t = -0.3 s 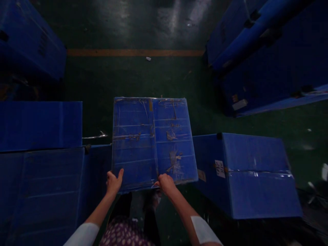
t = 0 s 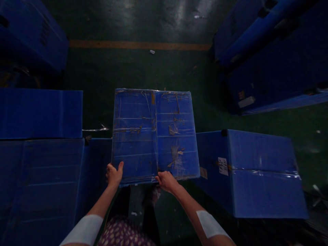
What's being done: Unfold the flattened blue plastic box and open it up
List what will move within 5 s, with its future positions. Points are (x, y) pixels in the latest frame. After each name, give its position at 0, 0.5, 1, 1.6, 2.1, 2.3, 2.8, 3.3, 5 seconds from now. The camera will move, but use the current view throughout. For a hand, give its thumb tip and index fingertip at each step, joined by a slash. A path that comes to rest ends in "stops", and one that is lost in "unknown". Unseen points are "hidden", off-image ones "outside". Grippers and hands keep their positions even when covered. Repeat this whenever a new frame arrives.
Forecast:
left hand: (121, 161)/(112, 163) (126, 162)/(119, 159) (145, 164)/(144, 166) (146, 164)/(144, 166) (147, 164)/(144, 167) (147, 163)/(144, 166) (146, 163)/(144, 166) (145, 163)/(143, 165) (146, 163)/(147, 163)
right hand: (157, 176)/(158, 179) (160, 176)/(157, 178) (156, 172)/(155, 175) (154, 171)/(155, 175) (154, 171)/(154, 176) (155, 169)/(155, 174) (152, 169)/(153, 169) (151, 167)/(153, 173) (158, 162)/(156, 167)

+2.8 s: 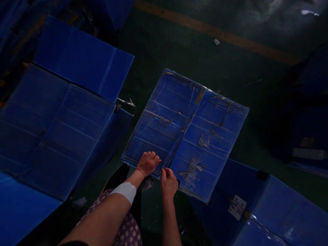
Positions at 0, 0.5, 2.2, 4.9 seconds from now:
blue plastic box with taped flaps: (184, 135) (185, 135) (182, 146) (195, 122)
left hand: (160, 159)/(156, 160) (159, 159)/(156, 159) (159, 159)/(160, 159) (219, 103)/(214, 107)
right hand: (164, 169)/(163, 169) (164, 167)/(162, 173) (176, 167)/(169, 169) unknown

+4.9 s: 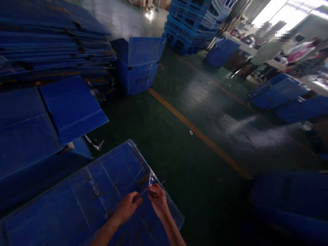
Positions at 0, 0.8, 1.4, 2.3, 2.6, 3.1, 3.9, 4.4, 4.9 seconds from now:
blue plastic box with taped flaps: (110, 208) (129, 200) (142, 198) (152, 193) (151, 192) (150, 189) (146, 179) (149, 176) (151, 176)
left hand: (142, 196)/(140, 197) (151, 177)/(144, 186) (153, 175)/(156, 170) (163, 174)/(158, 172) (162, 171)/(158, 173) unknown

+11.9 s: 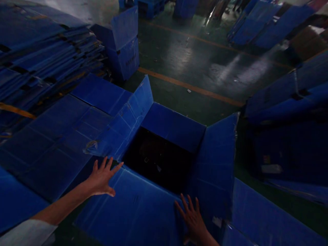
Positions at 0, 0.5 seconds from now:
left hand: (112, 192)/(122, 162) (112, 170)/(117, 154)
right hand: (188, 243)/(175, 200) (182, 218)/(173, 197)

